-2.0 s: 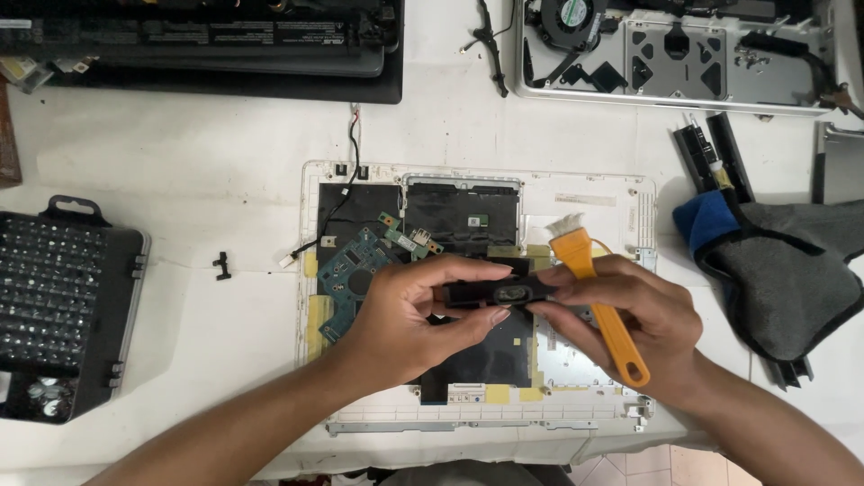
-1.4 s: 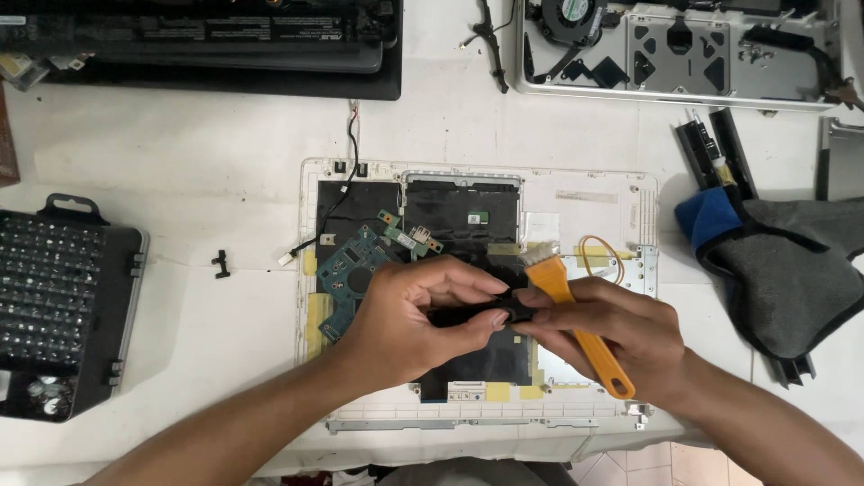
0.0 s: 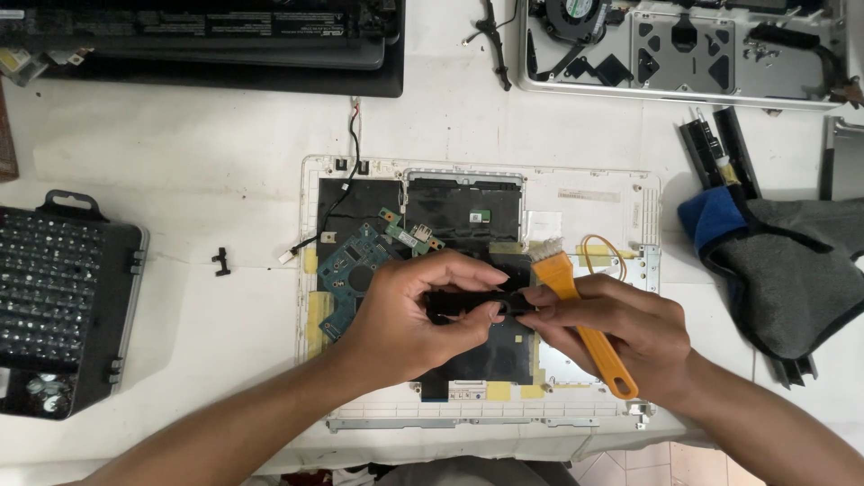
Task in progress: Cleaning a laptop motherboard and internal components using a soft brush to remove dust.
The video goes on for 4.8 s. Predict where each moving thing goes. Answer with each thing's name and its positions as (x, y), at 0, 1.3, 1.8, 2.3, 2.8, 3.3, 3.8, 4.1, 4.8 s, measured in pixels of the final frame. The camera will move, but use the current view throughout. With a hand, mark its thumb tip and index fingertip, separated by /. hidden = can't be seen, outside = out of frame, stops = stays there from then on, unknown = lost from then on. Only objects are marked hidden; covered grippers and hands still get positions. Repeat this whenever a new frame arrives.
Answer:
orange-handled cleaning brush: (583, 320) (607, 299) (600, 297) (604, 297) (590, 312) (606, 323) (629, 306) (647, 323) (604, 303)
black plastic laptop speaker: (478, 305) (493, 288) (500, 297) (512, 295) (508, 251) (521, 255) (520, 257) (528, 261) (304, 225)
left hand: (498, 315)/(502, 283) (492, 310)/(497, 290) (497, 311)/(510, 299) (499, 318)/(525, 296) (489, 296)/(501, 226) (491, 306)/(509, 239) (497, 309)/(514, 245) (497, 315)/(516, 251) (377, 200)/(395, 205)
right hand: (527, 333)/(549, 314) (543, 313)/(571, 289) (538, 316)/(566, 289) (541, 313)/(568, 289) (557, 308)/(540, 285) (571, 318)/(543, 310) (589, 283)/(569, 279) (608, 302)/(579, 300) (572, 285)/(554, 277)

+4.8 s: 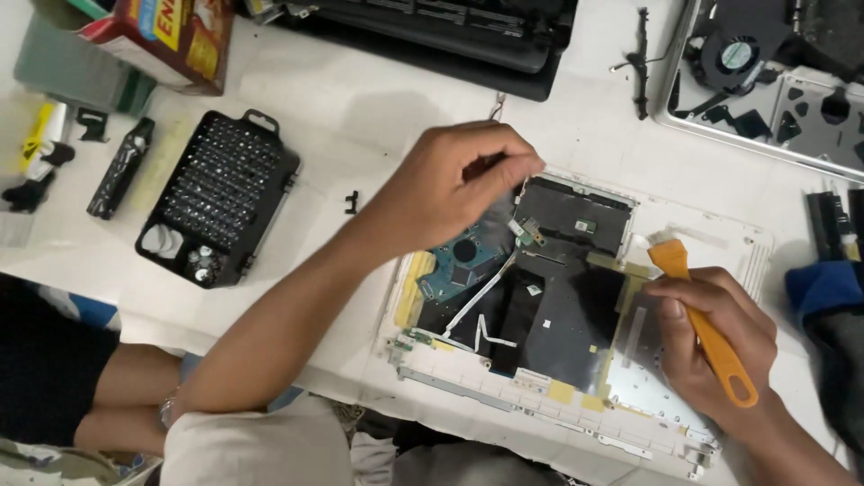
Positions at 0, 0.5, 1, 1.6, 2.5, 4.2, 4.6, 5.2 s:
orange-handled cleaning brush: (702, 321) (688, 317) (658, 317) (629, 313) (632, 310) (636, 321) (641, 314) (850, 297)
black plastic laptop speaker: (481, 167) (459, 168) (450, 207) (440, 217) stops
black laptop motherboard: (826, 30) (826, 30) (826, 30) (826, 30) outside outside outside (753, 253)
left hand: (534, 167)/(538, 179) (507, 189)/(480, 195) (510, 178)/(501, 164) (730, 108)/(753, 100) outside outside unknown
right hand: (673, 298)/(653, 288) (650, 300)/(637, 288) (626, 308)/(614, 299) (612, 314)/(608, 296) (622, 314)/(622, 303) (623, 319)/(620, 307) (629, 314)/(618, 296) (844, 248)/(748, 238)

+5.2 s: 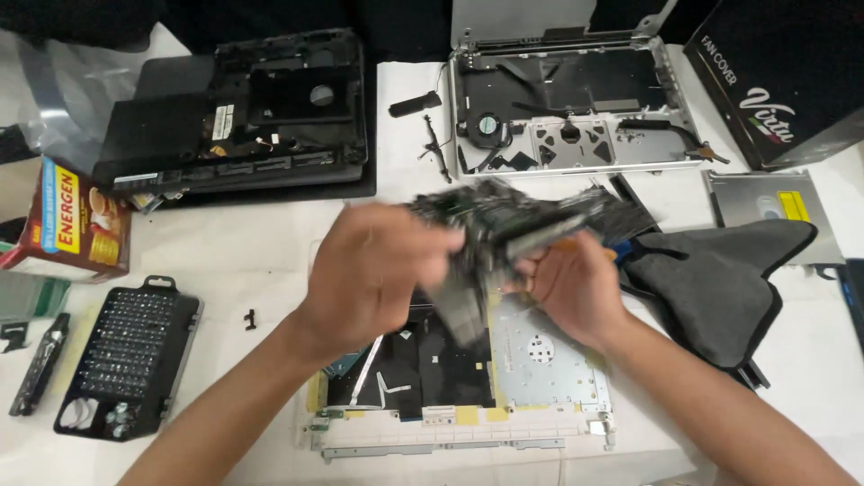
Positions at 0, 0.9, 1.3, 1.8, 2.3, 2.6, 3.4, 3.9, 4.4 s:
orange-handled cleaning brush: (583, 248) (551, 249) (523, 248) (521, 250) (517, 251) (516, 252) (550, 248) (529, 301) (473, 319)
black laptop motherboard: (499, 243) (453, 255) (431, 255) (429, 258) (424, 259) (424, 260) (430, 276) (445, 302) (460, 304)
left hand: (435, 251)/(447, 254) (356, 283)/(342, 231) (369, 284)/(374, 301) (371, 292)/(362, 312) (366, 291)/(364, 311) (367, 292)/(362, 313) (402, 326)/(413, 314) (421, 351)/(423, 344) (429, 344)/(440, 343)
right hand: (560, 219)/(512, 235) (537, 258)/(519, 252) (504, 261)/(496, 251) (502, 263)/(494, 254) (498, 266)/(492, 257) (497, 266)/(489, 256) (566, 259)/(522, 230) (519, 288)/(498, 310) (461, 318)/(453, 324)

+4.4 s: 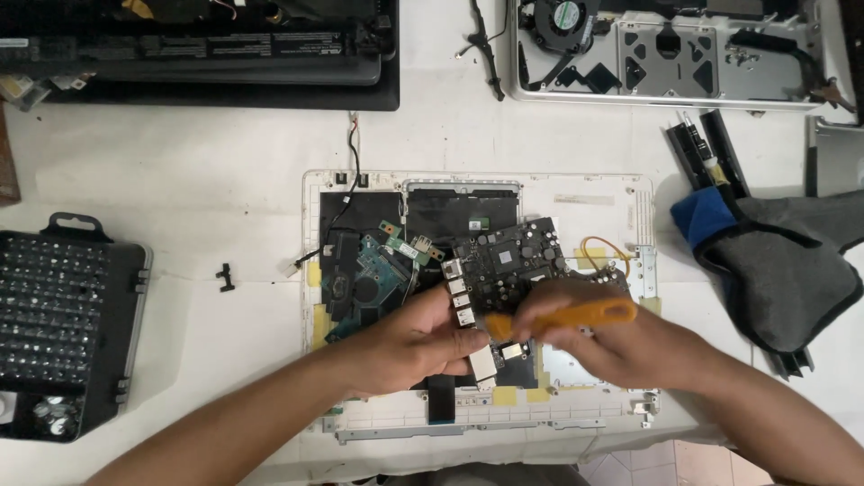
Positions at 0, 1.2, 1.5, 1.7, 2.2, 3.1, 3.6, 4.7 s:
orange-handled cleaning brush: (556, 319) (560, 301) (554, 317) (557, 301) (557, 296) (548, 284) (551, 319) (575, 291)
left hand: (482, 334)/(484, 323) (466, 341)/(484, 307) (462, 335)/(468, 313) (466, 331)/(468, 311) (460, 333)/(466, 311) (471, 340)/(487, 295) (468, 339)/(480, 305) (476, 336)/(450, 337)
right hand: (543, 319)/(522, 318) (531, 313)/(523, 317) (533, 319)/(528, 328) (528, 314)/(521, 314) (527, 308)/(516, 300) (519, 288)/(509, 278) (524, 321)/(507, 322) (527, 312)/(527, 310)

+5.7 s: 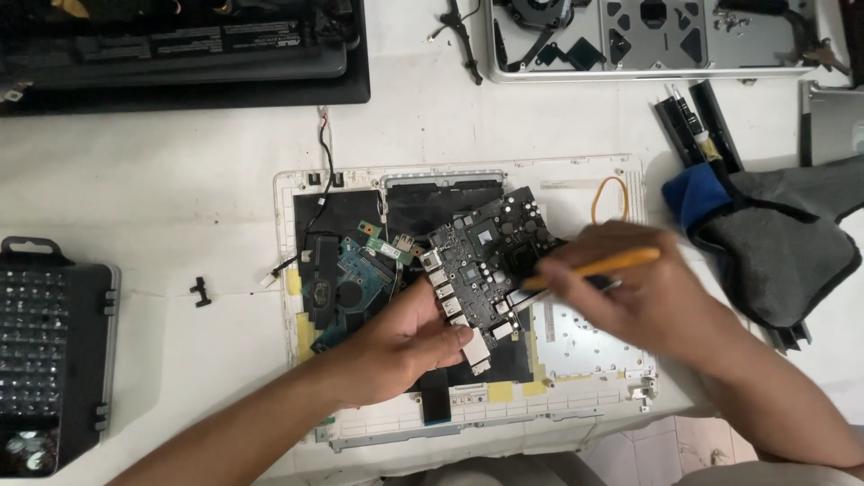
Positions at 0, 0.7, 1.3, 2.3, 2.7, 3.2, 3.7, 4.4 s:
orange-handled cleaning brush: (587, 269) (609, 242) (630, 223) (580, 259) (567, 291) (565, 301) (556, 306) (553, 336)
right hand: (552, 263)/(552, 276) (562, 246)/(558, 256) (570, 227)/(567, 216) (536, 283)/(520, 275) (528, 308)/(515, 300) (515, 324)/(512, 322) (512, 320)/(497, 311) (507, 337)/(500, 344)

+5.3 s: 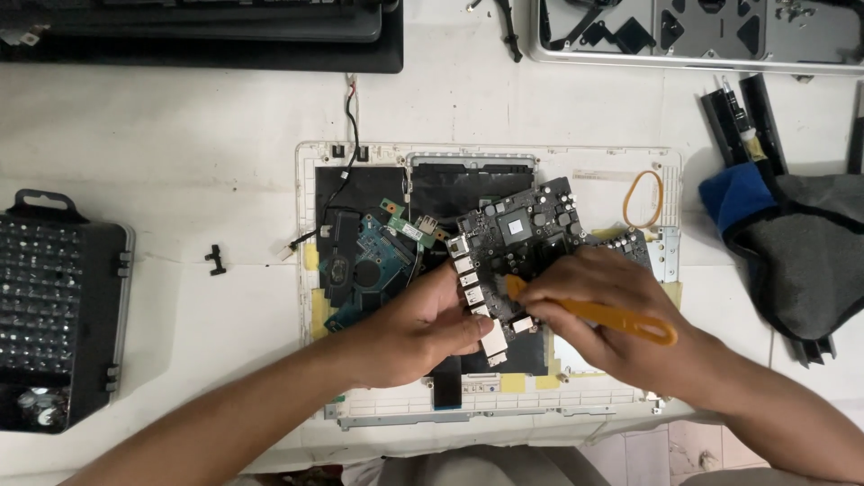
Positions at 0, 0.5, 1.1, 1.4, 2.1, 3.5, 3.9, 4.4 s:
orange-handled cleaning brush: (586, 309) (582, 287) (541, 245) (544, 257) (565, 216) (606, 215) (617, 198) (614, 217)
left hand: (490, 324)/(475, 313) (493, 328)/(505, 291) (491, 331)/(506, 290) (490, 328)/(499, 294) (492, 325)/(506, 281) (490, 325)/(468, 323) (490, 326)/(493, 304) (492, 324)/(500, 283)
right hand: (530, 322)/(522, 317) (527, 304)/(517, 294) (491, 272)/(476, 251) (495, 274)/(482, 262) (505, 243)/(496, 231) (561, 228)/(543, 229) (570, 210)/(564, 216) (576, 236)/(564, 232)

